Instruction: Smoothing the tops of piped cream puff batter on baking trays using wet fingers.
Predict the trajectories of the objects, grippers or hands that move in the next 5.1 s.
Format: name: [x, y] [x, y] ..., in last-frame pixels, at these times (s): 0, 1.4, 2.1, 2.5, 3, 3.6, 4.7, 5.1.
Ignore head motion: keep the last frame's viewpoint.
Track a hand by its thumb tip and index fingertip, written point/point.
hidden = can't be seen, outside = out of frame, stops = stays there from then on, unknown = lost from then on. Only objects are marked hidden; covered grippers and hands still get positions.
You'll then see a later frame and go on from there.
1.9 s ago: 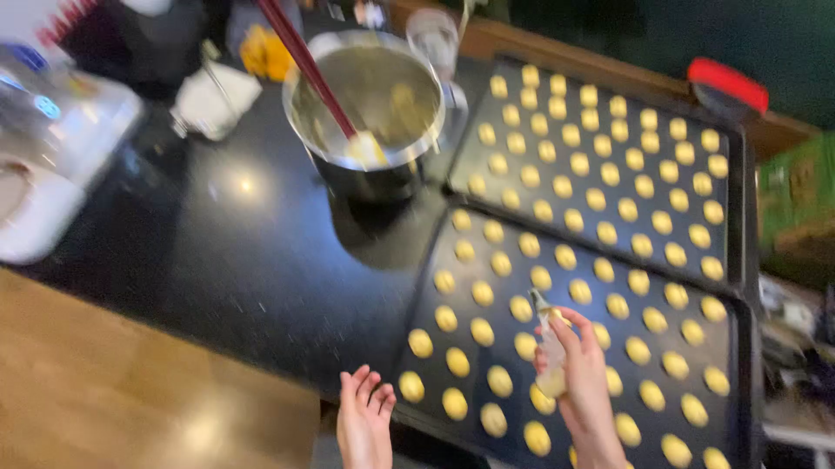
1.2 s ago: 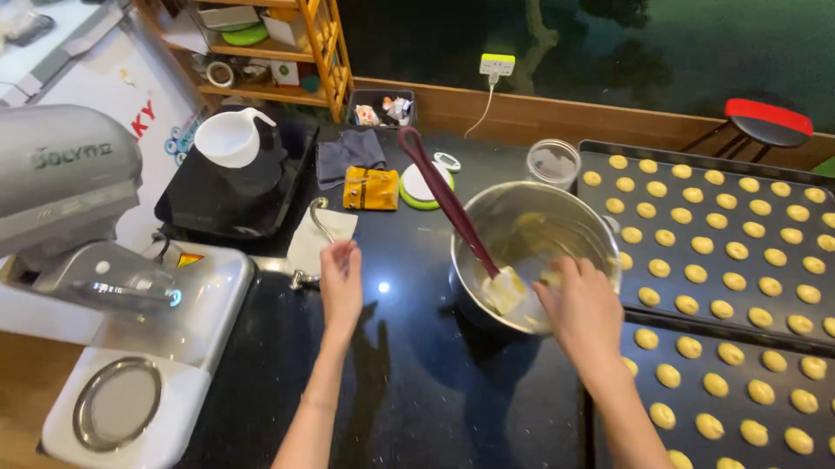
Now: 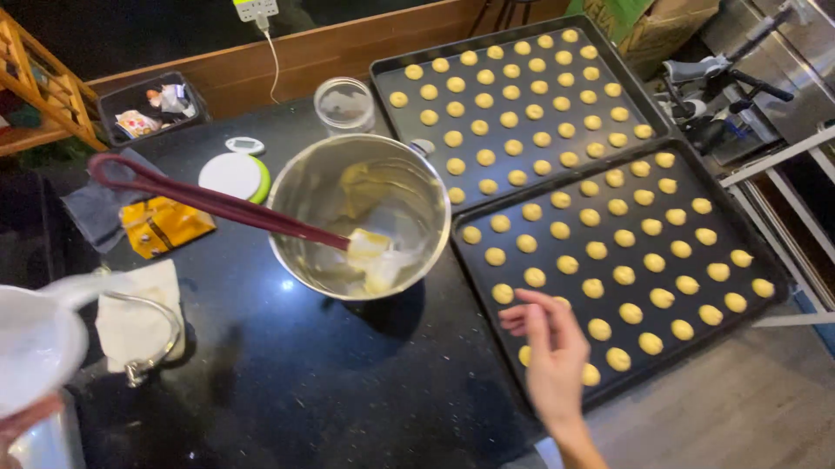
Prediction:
white plastic measuring cup: hidden [449, 395] [427, 412] [426, 403] [498, 346] [494, 365] [502, 360] [553, 326]
right hand: [534, 306]/[521, 293] [503, 282]/[497, 260] [482, 278]/[485, 251] [479, 284]/[490, 255] [531, 420]/[513, 365] [528, 255]/[521, 237] [537, 272]/[540, 243] [579, 394]/[577, 355]

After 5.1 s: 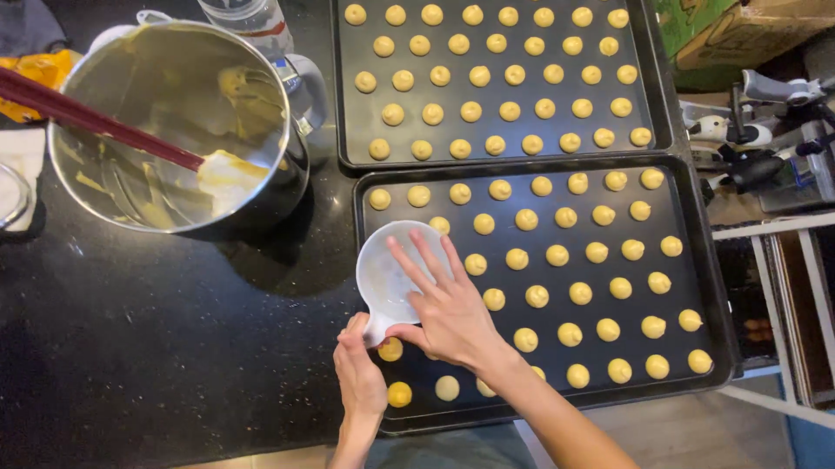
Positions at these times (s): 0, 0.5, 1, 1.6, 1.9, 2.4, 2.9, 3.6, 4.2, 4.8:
white plastic measuring cup: [399, 271] [355, 290] [352, 288] [350, 284] [346, 285] [392, 267] [419, 265] [410, 273] [399, 284] [401, 285]
left hand: [341, 331]/[383, 328] [305, 376]/[359, 344] [287, 360]/[345, 339] [280, 346]/[343, 341] [277, 347]/[340, 343] [321, 317]/[371, 326] [360, 328]/[411, 322] [360, 342]/[407, 334] [344, 353]/[396, 341] [346, 356]/[394, 335]
right hand: [384, 338]/[417, 305] [453, 203]/[458, 177] [455, 203]/[468, 183] [444, 215]/[471, 190] [442, 212]/[469, 186] [422, 303]/[423, 248] [511, 205]/[516, 181] [492, 213]/[508, 185] [484, 211]/[505, 186] [490, 199]/[509, 175]

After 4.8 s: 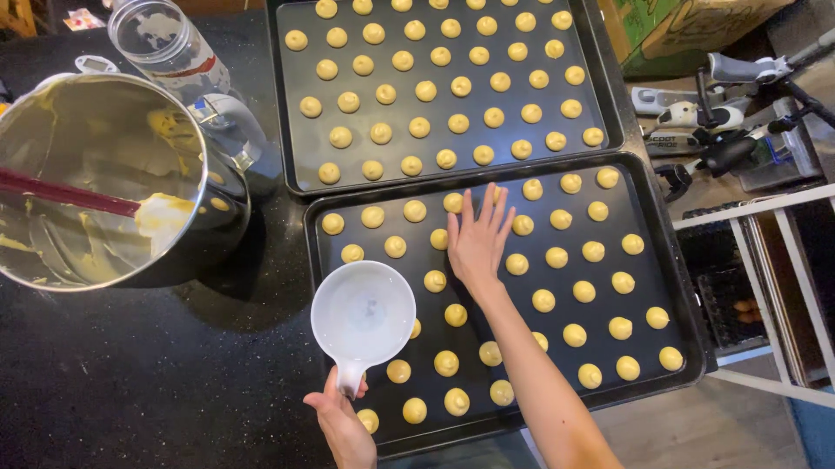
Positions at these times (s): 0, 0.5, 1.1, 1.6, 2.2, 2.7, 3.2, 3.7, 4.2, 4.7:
white plastic measuring cup: [363, 314] [423, 282] [426, 291] [430, 293] [433, 296] [470, 271] [488, 265] [478, 269] [481, 269] [475, 272]
left hand: [304, 395]/[361, 366] [368, 350]/[408, 334] [382, 372]/[422, 340] [384, 373]/[425, 343] [389, 373]/[427, 343] [421, 339]/[458, 328] [439, 332]/[474, 315] [436, 335]/[473, 327] [440, 334]/[475, 327] [434, 341]/[468, 331]
right hand: [450, 218]/[468, 193] [448, 332]/[451, 287] [488, 207]/[491, 180] [540, 188]/[541, 169] [535, 197]/[541, 179] [567, 265]/[561, 212] [598, 182]/[587, 166] [564, 191]/[564, 165] [569, 185]/[569, 167] [562, 199]/[570, 174]

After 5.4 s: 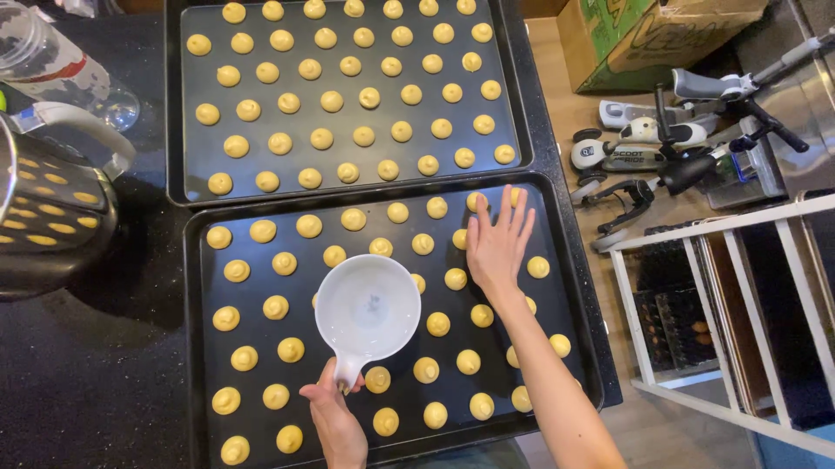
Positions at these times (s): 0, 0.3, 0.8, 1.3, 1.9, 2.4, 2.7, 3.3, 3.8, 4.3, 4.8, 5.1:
white plastic measuring cup: [368, 309] [383, 298] [366, 309] [356, 311] [366, 312] [365, 316] [364, 318] [382, 321] [402, 320] [343, 345] [320, 359] [302, 363]
left hand: [300, 388]/[362, 367] [315, 375]/[366, 345] [299, 395]/[359, 367] [285, 399]/[342, 357] [298, 399]/[351, 358] [298, 403]/[347, 359] [296, 408]/[348, 363] [310, 403]/[357, 367] [327, 402]/[373, 365] [271, 454]/[337, 398] outside/[310, 411] outside/[296, 416]
right hand: [475, 222]/[483, 196] [386, 377]/[393, 325] [439, 230]/[453, 204] [520, 213]/[531, 190] [513, 216]/[522, 192] [506, 218]/[514, 192] [509, 214]/[517, 187] [539, 283]/[505, 235] [527, 272]/[513, 241] [500, 254]/[504, 228] [461, 264]/[476, 240] [454, 277]/[469, 250]

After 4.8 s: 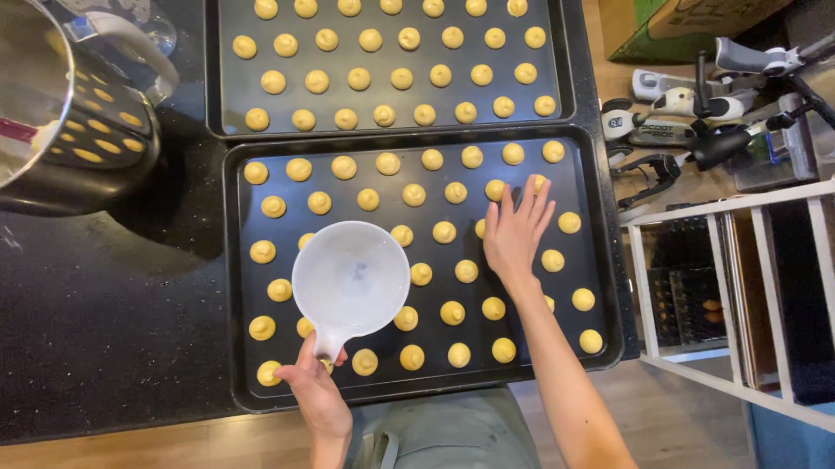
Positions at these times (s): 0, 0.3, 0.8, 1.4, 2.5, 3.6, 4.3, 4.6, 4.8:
white plastic measuring cup: [351, 280] [333, 281] [344, 279] [345, 280] [351, 291] [338, 293] [284, 311] [275, 308] [275, 303]
left hand: [276, 372]/[337, 329] [259, 372]/[324, 332] [271, 370]/[321, 324] [274, 370]/[324, 324] [279, 384]/[343, 350] [255, 377]/[315, 336] [187, 401]/[269, 373] [177, 400]/[263, 369] [178, 395]/[264, 364]
right hand: [492, 207]/[509, 184] [483, 219]/[501, 193] [476, 213]/[487, 182] [463, 241]/[458, 204] [459, 213]/[467, 184] [368, 366]/[355, 295] [410, 215]/[432, 192] [403, 219]/[425, 195] [395, 220]/[418, 191]

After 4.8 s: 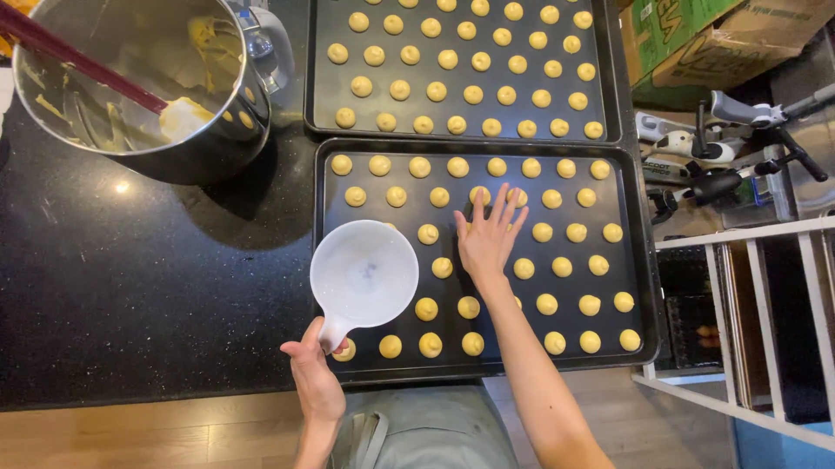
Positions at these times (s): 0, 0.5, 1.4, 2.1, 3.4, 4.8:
white plastic measuring cup: [364, 274] [364, 274] [362, 274] [361, 277] [293, 277] [261, 280]
left hand: [284, 346]/[344, 332] [285, 347]/[343, 336] [284, 350]/[344, 333] [283, 353]/[343, 335] [197, 354]/[275, 339] [156, 361]/[247, 341]
right hand: [459, 214]/[481, 189] [466, 207]/[484, 185] [468, 215]/[487, 194] [463, 220]/[486, 198] [437, 210]/[448, 188] [382, 204]/[399, 181]

